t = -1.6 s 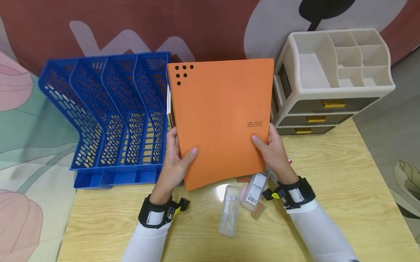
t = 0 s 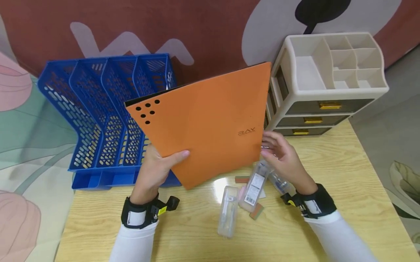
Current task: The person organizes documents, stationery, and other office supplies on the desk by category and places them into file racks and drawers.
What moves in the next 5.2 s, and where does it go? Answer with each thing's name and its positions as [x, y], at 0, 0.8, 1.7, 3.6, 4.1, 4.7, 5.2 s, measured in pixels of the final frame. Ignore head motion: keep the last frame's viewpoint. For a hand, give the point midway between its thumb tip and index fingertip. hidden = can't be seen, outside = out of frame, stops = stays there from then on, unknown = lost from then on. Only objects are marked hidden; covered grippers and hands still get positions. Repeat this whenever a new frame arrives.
orange folder: [207, 124] [162, 118] [112, 122] [67, 126] [63, 122] [63, 111] [70, 101]
left hand: [186, 142] [146, 138] [101, 148] [38, 161] [35, 160] [48, 147] [63, 133]
right hand: [264, 144] [268, 151] [273, 153] [282, 155] [283, 155] [281, 160] [278, 163]

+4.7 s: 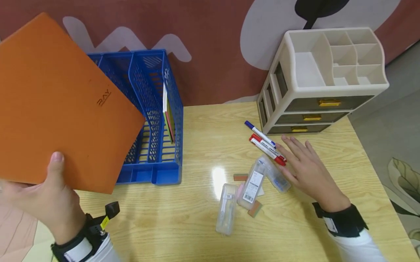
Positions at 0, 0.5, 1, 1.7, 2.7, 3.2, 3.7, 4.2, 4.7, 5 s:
orange folder: [56, 109] [63, 98] [70, 89] [79, 84] [104, 101] [112, 105] [116, 103] stops
left hand: [41, 146] [57, 131] [70, 121] [82, 112] [110, 125] [118, 129] [125, 130] [133, 134] stops
right hand: [280, 158] [276, 161] [272, 162] [272, 162] [277, 163] [278, 164] [278, 164] [280, 164] stops

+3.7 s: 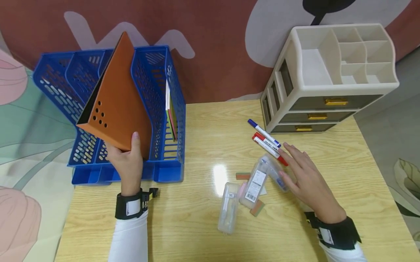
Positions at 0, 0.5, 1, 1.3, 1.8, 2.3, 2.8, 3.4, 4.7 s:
left hand: [127, 128] [135, 132] [134, 133] [134, 134] [132, 135] [118, 146] [143, 149] [183, 149] [213, 163]
right hand: [282, 164] [284, 163] [286, 163] [285, 163] [288, 160] [297, 154] [307, 146] [317, 132] [344, 106]

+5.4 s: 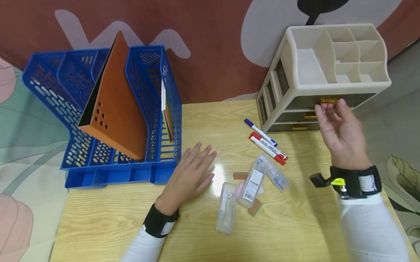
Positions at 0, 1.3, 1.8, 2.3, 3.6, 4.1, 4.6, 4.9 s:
translucent drawer with gold handle: [329, 101] [334, 110] [338, 115] [341, 118] [342, 122] stops
right hand: [343, 102] [350, 119] [354, 129] [358, 139] [358, 149] [336, 153] [307, 149] [291, 147]

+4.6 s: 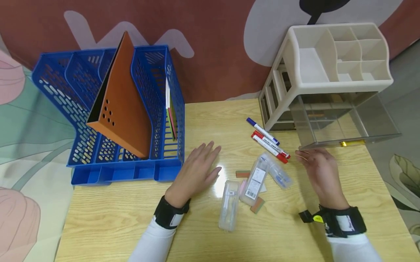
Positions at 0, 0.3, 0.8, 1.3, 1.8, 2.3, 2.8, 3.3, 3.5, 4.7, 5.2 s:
red-capped white marker: [270, 149] [270, 149] [270, 149] [269, 148] [267, 147] [268, 147] [272, 152] [291, 148] [307, 139] [327, 111] [320, 115]
left hand: [222, 158] [222, 157] [224, 154] [228, 148] stops
right hand: [309, 148] [293, 146] [282, 151] [277, 154] [276, 151] [278, 154] [283, 159] [306, 153] [325, 147] [346, 118] [326, 120]

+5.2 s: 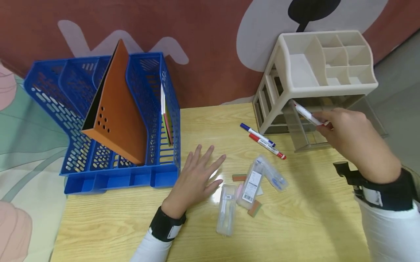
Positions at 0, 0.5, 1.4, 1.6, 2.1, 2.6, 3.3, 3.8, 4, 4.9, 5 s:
red-capped white marker: [311, 117] [304, 122] [292, 125] stops
right hand: [317, 122] [308, 125] [302, 123] [307, 121] [297, 140] [277, 165] [270, 159] [275, 152] [277, 151] [275, 153] [273, 154]

